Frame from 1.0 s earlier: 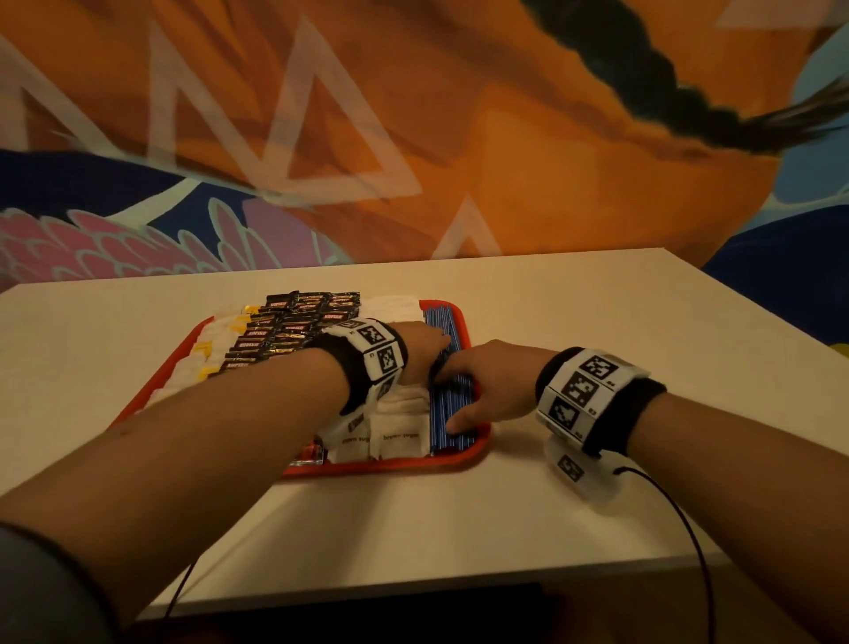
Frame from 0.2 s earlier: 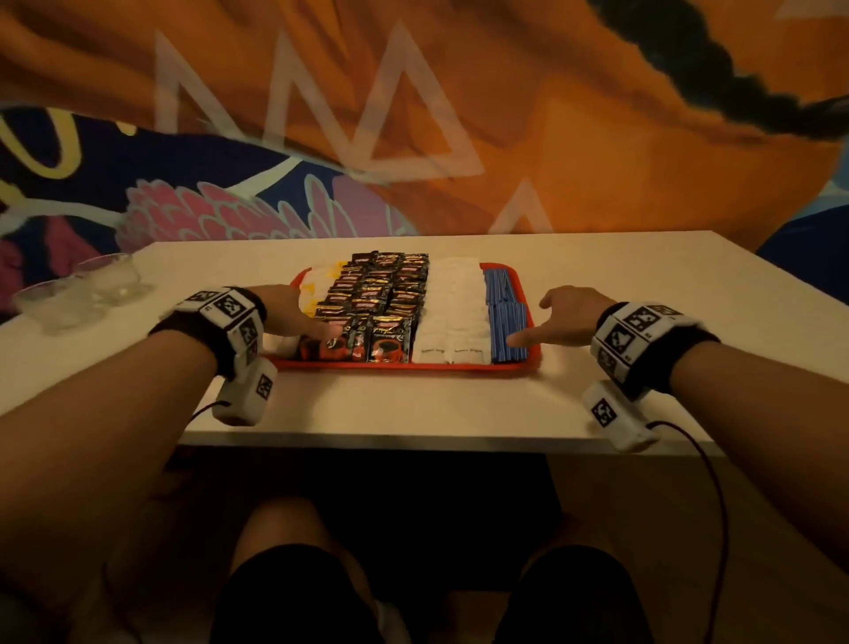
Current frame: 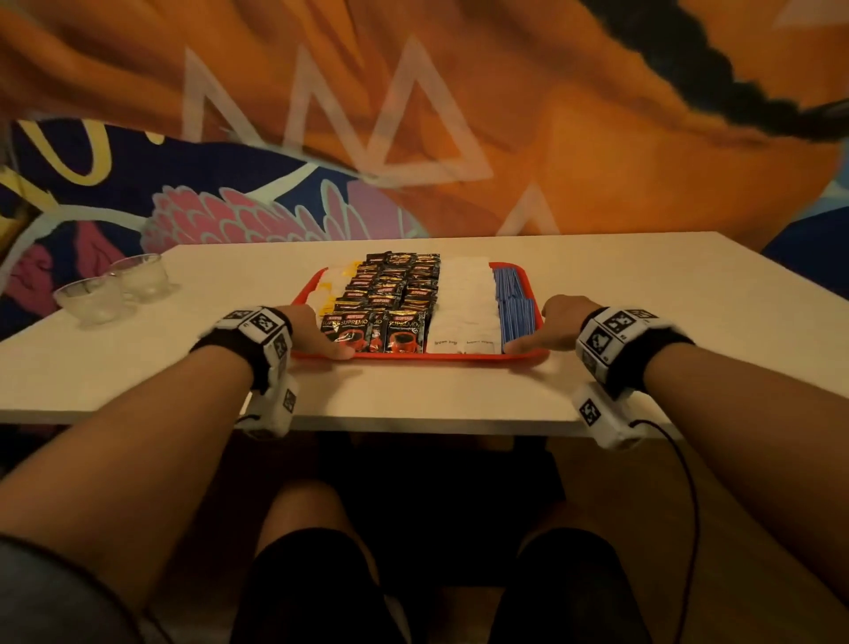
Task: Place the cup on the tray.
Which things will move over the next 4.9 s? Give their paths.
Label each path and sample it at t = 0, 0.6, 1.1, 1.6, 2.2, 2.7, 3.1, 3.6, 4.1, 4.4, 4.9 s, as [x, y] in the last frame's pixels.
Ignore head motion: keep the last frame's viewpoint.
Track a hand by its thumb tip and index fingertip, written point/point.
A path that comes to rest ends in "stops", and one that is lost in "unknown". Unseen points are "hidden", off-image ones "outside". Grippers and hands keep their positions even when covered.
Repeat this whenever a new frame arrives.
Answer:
red tray of sachets and blue straws: [419, 309] [418, 308] [411, 293] [411, 279] [415, 279] [418, 280] [421, 266] stops
left hand: [365, 359]/[314, 332] [329, 354]/[284, 337] [335, 329]/[288, 301] [341, 299]/[299, 277] [343, 291]/[302, 267] [345, 288]/[302, 264] [322, 266]/[287, 257] [77, 289]/[71, 284] [72, 316]/[51, 296] [82, 316]/[49, 296] [72, 321]/[51, 285]
right hand: [501, 350]/[546, 331] [494, 359]/[527, 329] [484, 324]/[514, 294] [468, 296]/[495, 266] [468, 289]/[494, 262] [468, 285]/[494, 260] [422, 253]/[443, 235] [199, 270]/[210, 264] [166, 278]/[167, 269] [149, 279]/[156, 263] [155, 281]/[155, 257]

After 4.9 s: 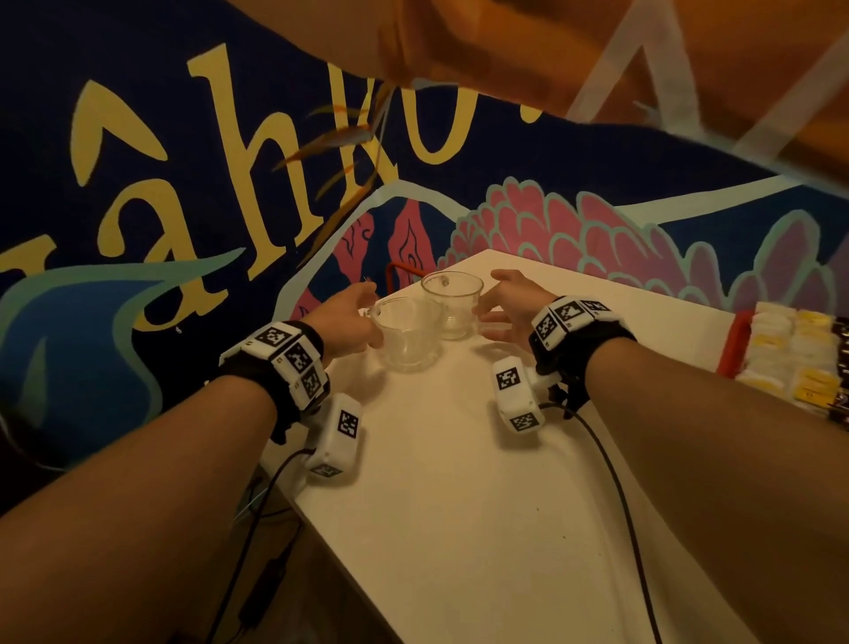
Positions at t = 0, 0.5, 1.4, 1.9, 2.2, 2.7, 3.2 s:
frosted glass cup: [406, 332] [401, 336] [400, 341] [749, 350] outside outside outside
clear glass cup: [452, 303] [449, 302] [492, 332] outside hidden hidden hidden
left hand: [379, 346]/[374, 286] [368, 341]/[364, 339] [394, 351]/[397, 374] [783, 380]/[776, 419] outside outside outside
right hand: [479, 316]/[486, 277] [481, 320]/[454, 269] [507, 338]/[511, 358] outside unknown

